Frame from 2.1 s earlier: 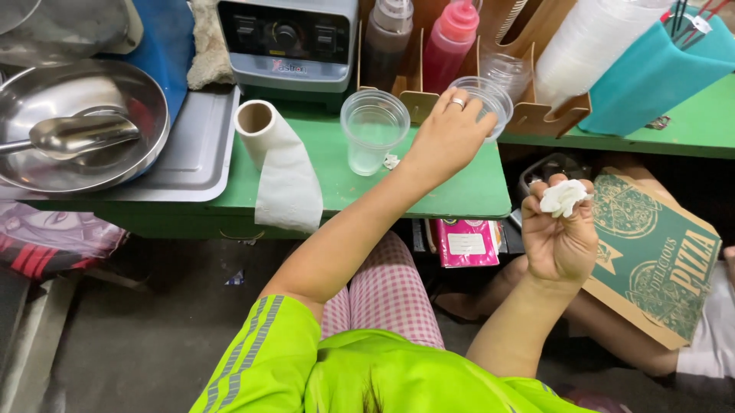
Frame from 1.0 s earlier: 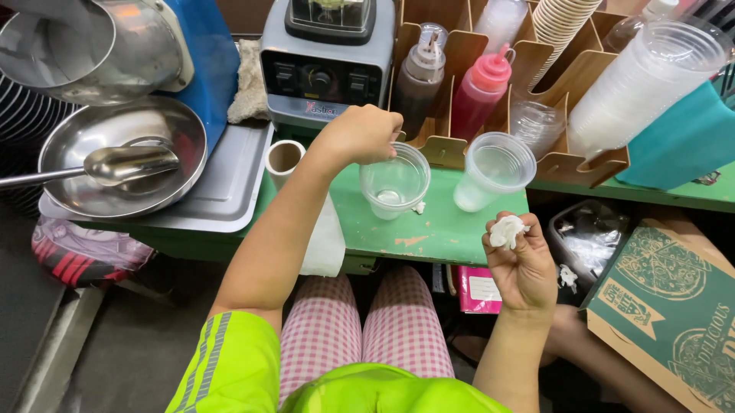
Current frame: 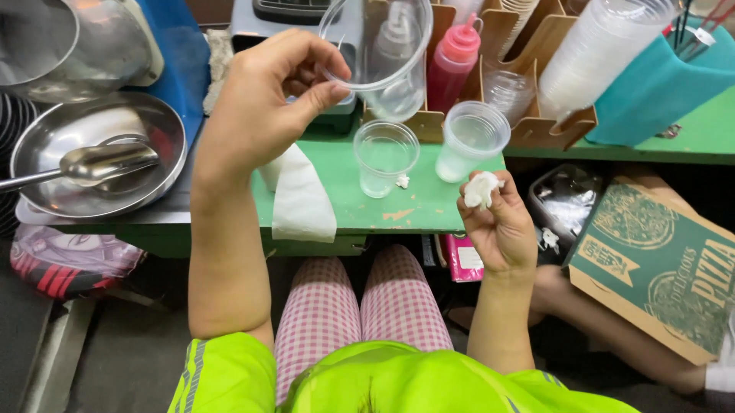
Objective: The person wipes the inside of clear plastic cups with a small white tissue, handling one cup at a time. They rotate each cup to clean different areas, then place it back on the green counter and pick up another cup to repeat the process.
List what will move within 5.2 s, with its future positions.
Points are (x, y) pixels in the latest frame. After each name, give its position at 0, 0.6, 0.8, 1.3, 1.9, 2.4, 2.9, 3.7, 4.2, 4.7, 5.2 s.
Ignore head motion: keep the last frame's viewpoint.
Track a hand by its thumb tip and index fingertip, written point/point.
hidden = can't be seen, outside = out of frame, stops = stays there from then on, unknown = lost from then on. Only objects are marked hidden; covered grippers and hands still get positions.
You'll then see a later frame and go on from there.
crumpled white tissue: (481, 189) (435, 181) (375, 184) (391, 191) (396, 218) (418, 239) (398, 253) (425, 262) (425, 285) (395, 285) (390, 296)
clear plastic cup: (382, 52) (374, 210) (371, 200) (369, 222) (356, 244) (364, 267) (359, 250) (363, 276) (365, 299) (343, 265) (346, 272)
left hand: (349, 88)/(342, 80) (367, 178)/(362, 184) (365, 190)/(375, 187) (357, 229)/(375, 232) (347, 287)/(362, 286) (342, 335)/(361, 319) (368, 308)/(369, 290) (362, 372)/(364, 349) (338, 382)/(336, 368) (347, 344)/(349, 327) (343, 344)/(343, 337)
right hand: (490, 192)/(493, 182) (442, 182)/(443, 189) (380, 182)/(370, 198) (397, 179)/(395, 201) (396, 205)/(399, 230) (399, 229)/(427, 244) (389, 244)/(393, 264) (404, 253)/(428, 272) (419, 293)/(430, 284) (395, 289)/(406, 287) (389, 302)/(401, 301)

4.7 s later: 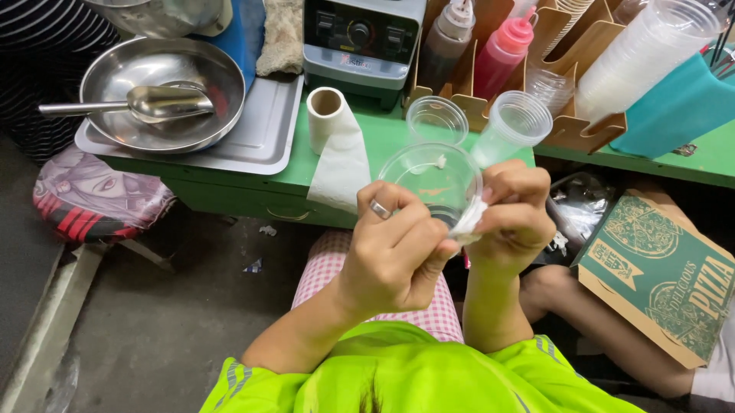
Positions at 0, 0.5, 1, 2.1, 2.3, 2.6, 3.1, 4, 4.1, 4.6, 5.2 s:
crumpled white tissue: (470, 220) (467, 228) (505, 224) (466, 213) (487, 196) (428, 180) (436, 152) (448, 168) (449, 176) (422, 183) (463, 159)
clear plastic cup: (431, 193) (432, 200) (447, 230) (424, 190) (432, 207) (405, 164) (397, 165) (436, 208) (437, 213) (450, 238) (381, 200)
left hand: (451, 245)/(433, 247) (445, 247)/(427, 255) (442, 294)/(427, 289) (447, 244)/(429, 245) (452, 273)/(427, 269) (435, 187)/(416, 188) (420, 191)/(406, 198) (419, 271)/(405, 261) (413, 276)/(397, 264) (418, 292)/(405, 279) (381, 181)/(372, 203)
right hand: (474, 221)/(477, 225) (471, 229)/(473, 236) (498, 231)/(508, 223) (457, 199)/(468, 225) (469, 178)/(487, 202) (419, 180)/(428, 189) (434, 139)/(438, 160) (445, 178)/(458, 176) (450, 185)/(460, 181) (415, 187)/(431, 187) (472, 164)/(466, 142)

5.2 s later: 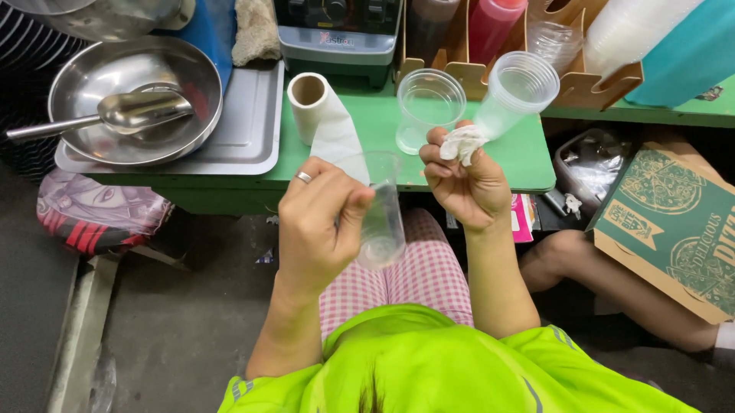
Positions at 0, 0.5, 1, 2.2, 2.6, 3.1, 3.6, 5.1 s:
crumpled white tissue: (463, 143) (459, 157) (432, 170) (483, 183) (477, 167) (443, 142) (454, 144) (458, 168)
clear plastic cup: (374, 209) (409, 214) (418, 228) (434, 237) (431, 200) (416, 165) (422, 168) (412, 179)
left hand: (372, 191)/(366, 210) (387, 174)/(406, 168) (419, 176)/(416, 179) (429, 194)/(438, 203) (419, 185)/(420, 161) (413, 187)/(436, 171) (443, 199)/(445, 203) (448, 223)/(431, 227)
right hand: (474, 148)/(465, 124) (471, 157)/(462, 139) (452, 165)/(448, 160) (470, 194)/(482, 191) (454, 164)/(480, 166) (434, 160)/(446, 155) (448, 155)/(463, 155) (458, 163)/(466, 165)

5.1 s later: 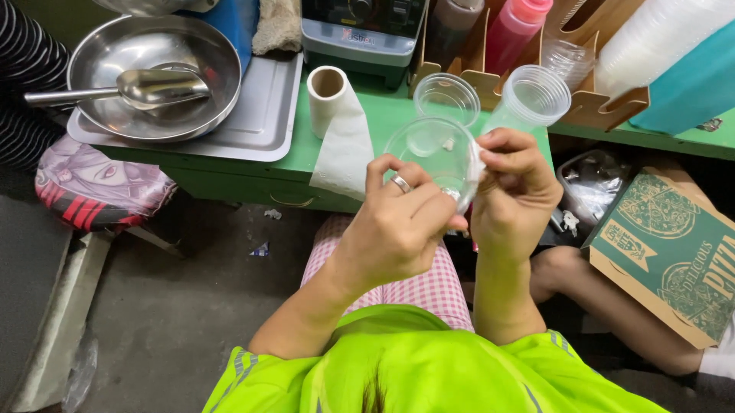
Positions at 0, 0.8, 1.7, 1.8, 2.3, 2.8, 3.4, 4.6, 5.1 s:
crumpled white tissue: (474, 164) (452, 193) (473, 192) (489, 192) (516, 173) (501, 153) (503, 149) (490, 165) (487, 171)
clear plastic cup: (432, 169) (486, 246) (586, 31) (585, 36) (541, 96) stops
left hand: (465, 213)/(446, 217) (456, 302)/(442, 287) (596, 42)/(586, 49) (594, 60)/(583, 64) (522, 154)/(526, 138) (491, 151)/(480, 151) (498, 168)/(477, 152) (481, 159)/(474, 160) (486, 163)/(489, 170)
right hand: (475, 159)/(483, 162) (460, 202)/(450, 184) (488, 193)/(469, 177) (503, 194)/(487, 176) (524, 173)/(518, 155) (497, 159)/(500, 145) (505, 150)/(517, 153) (495, 168)/(510, 130) (470, 185)/(482, 152)

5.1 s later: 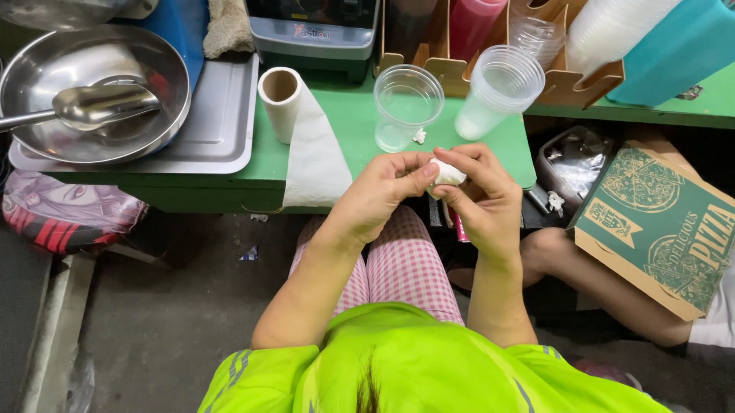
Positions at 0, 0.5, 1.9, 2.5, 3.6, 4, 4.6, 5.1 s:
crumpled white tissue: (447, 173) (448, 152) (429, 147) (466, 134) (433, 146) (451, 139) (443, 156) (451, 179)
clear plastic cup: (407, 104) (408, 105) (408, 98) outside (403, 147) (409, 156) (405, 160) (398, 180)
left hand: (443, 166)/(449, 171) (403, 70)/(399, 64) (393, 57)/(388, 72) (362, 19)/outside (416, 168)/(430, 147) (415, 183)/(442, 171) (400, 185)/(432, 180) (404, 219)/(426, 223)
right hand: (430, 189)/(440, 153) (443, 153)/(439, 149) (420, 149)/(422, 143) (460, 135)/(457, 125) (425, 152)/(448, 137) (449, 132)/(457, 132) (443, 146)/(446, 150) (438, 152)/(435, 157)

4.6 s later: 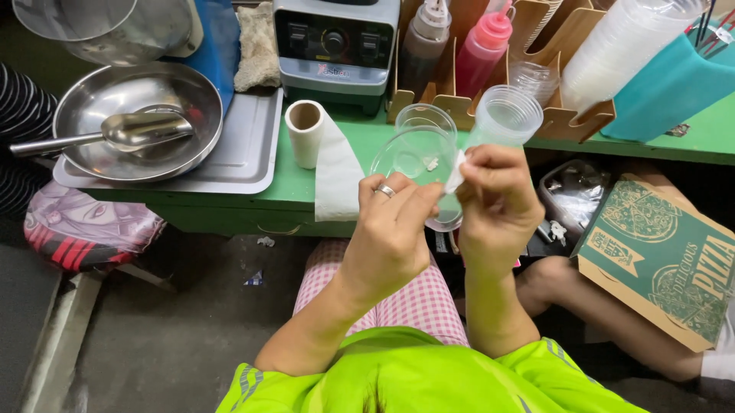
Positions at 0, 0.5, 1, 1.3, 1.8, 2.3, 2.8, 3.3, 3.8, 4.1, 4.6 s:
crumpled white tissue: (456, 172) (463, 193) (430, 174) (453, 171) (447, 198) (438, 205) (459, 208) (468, 217) (464, 207) (449, 206) (458, 221)
clear plastic cup: (421, 176) (416, 192) (382, 170) (399, 189) (395, 194) (392, 193) (401, 201) (417, 223) (408, 214) (397, 192) (408, 198)
left hand: (418, 197)/(447, 192) (424, 224)/(443, 228) (416, 189)/(417, 191) (431, 220)/(437, 223) (404, 225)/(422, 242) (424, 221)/(408, 232) (437, 245)/(419, 260) (454, 280)/(424, 289) (455, 256)/(429, 253) (428, 223)/(422, 242) (441, 234)/(433, 249)
right hand: (455, 163)/(459, 167) (451, 169)/(448, 173) (425, 172)/(439, 167) (447, 165)/(462, 172) (447, 186)/(454, 196) (434, 198)/(448, 197) (453, 207)/(466, 210) (470, 227)/(480, 225) (466, 212)/(471, 205) (438, 198)/(474, 199) (450, 223)/(469, 225)

